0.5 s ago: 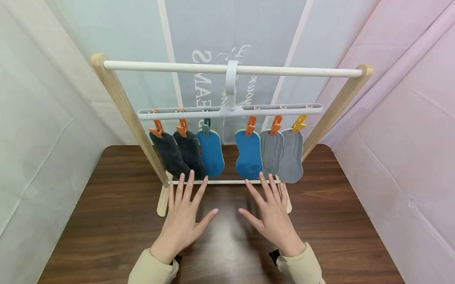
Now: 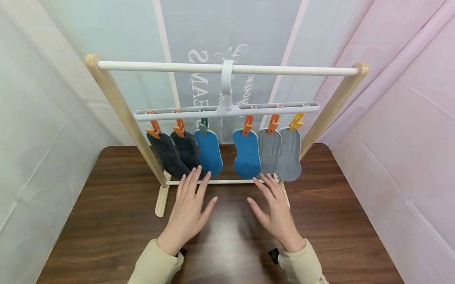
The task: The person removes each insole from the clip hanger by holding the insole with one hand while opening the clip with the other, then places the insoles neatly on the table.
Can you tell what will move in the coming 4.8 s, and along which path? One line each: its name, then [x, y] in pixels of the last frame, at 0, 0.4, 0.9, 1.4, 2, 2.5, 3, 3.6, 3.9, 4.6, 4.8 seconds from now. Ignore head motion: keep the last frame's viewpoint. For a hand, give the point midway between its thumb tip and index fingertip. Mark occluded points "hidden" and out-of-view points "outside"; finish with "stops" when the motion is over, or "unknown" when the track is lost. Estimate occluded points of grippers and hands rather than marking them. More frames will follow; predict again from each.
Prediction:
gray insole: [289, 155] [289, 155] [289, 155] [289, 155] [285, 156] [283, 164] [290, 167] [292, 178] [292, 181] [287, 181] [286, 185]
left hand: [216, 188] [224, 179] [239, 167] [254, 162] [259, 159] [276, 154] [298, 144] [305, 133] stops
right hand: [255, 191] [268, 184] [289, 172] [297, 166] [296, 163] [294, 166] [296, 167] [301, 171] [300, 172] [298, 177] [298, 183]

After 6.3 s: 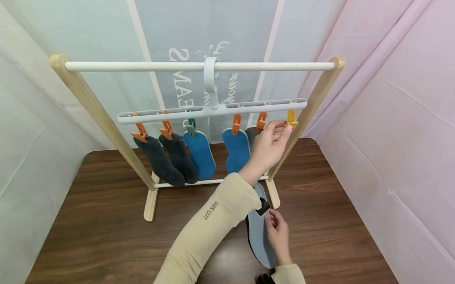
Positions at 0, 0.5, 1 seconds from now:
left hand: [294, 124] [287, 130] [288, 136]

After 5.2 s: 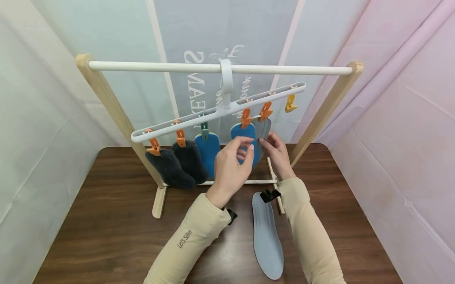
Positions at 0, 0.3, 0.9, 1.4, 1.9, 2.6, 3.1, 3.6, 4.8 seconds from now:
gray insole: [262, 137] [264, 140] [269, 146] [265, 165] [261, 184] [267, 171] [269, 174] [267, 185] [274, 199]
left hand: [258, 144] [263, 142] [279, 128] [282, 125] [281, 125] [284, 121] [284, 121] [283, 122] [286, 126]
right hand: [264, 136] [267, 140] [271, 154] [270, 158] [269, 160] [273, 162] [277, 169] [278, 178] [287, 189]

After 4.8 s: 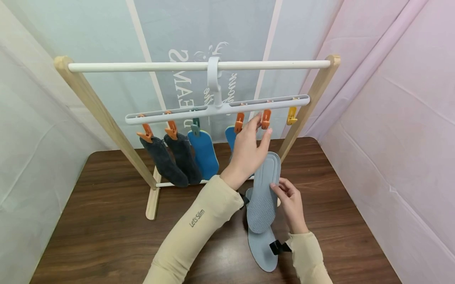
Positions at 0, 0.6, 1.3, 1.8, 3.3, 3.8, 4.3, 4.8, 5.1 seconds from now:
gray insole: [264, 192] [272, 198] [265, 218] [260, 227] [254, 226] [251, 228] stops
blue insole: [231, 140] [231, 140] [231, 140] [231, 140] [231, 140] [231, 140] [231, 140] [239, 149] [236, 151]
left hand: [271, 121] [270, 143] [253, 152] [245, 154] [238, 154] [233, 147] [234, 133] [235, 121] [234, 121]
right hand: [276, 182] [279, 187] [275, 204] [271, 212] [270, 215] [270, 200] [261, 175] [255, 163] [252, 165]

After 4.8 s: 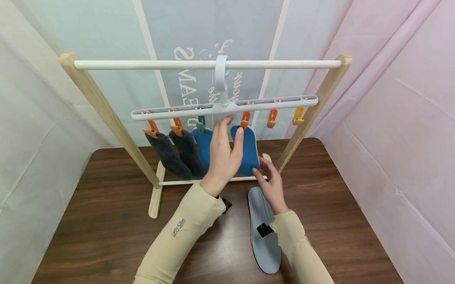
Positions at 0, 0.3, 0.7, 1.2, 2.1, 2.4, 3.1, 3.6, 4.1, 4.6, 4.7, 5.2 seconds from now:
blue insole: [248, 151] [247, 153] [246, 154] [245, 155] [244, 159] [243, 165] [243, 183] [238, 204] [239, 217] [238, 225] [237, 226] [236, 230]
left hand: [241, 121] [240, 121] [246, 120] [250, 118] [252, 116] [252, 115] [251, 118] [251, 119] [253, 122] [253, 136] [254, 139] [255, 151]
right hand: [259, 164] [256, 166] [256, 165] [256, 166] [255, 170] [255, 175] [255, 186] [250, 204] [250, 217] [247, 223] [247, 224] [247, 229]

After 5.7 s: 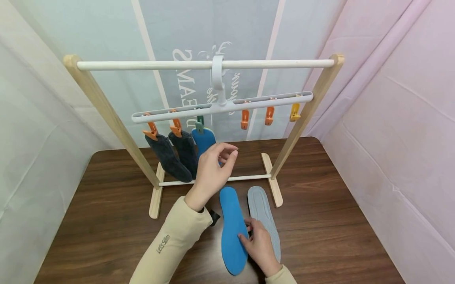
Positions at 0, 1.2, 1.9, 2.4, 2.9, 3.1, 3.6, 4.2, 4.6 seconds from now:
blue insole: [204, 142] [204, 142] [204, 142] [204, 142] [202, 150] [201, 151] [200, 153] [206, 154] [207, 155]
left hand: [240, 152] [212, 148] [201, 144] [199, 142] [198, 142] [196, 139] [199, 129] [203, 120] [204, 120]
right hand: [245, 231] [241, 221] [226, 176] [223, 160] [216, 158] [215, 158] [216, 158] stops

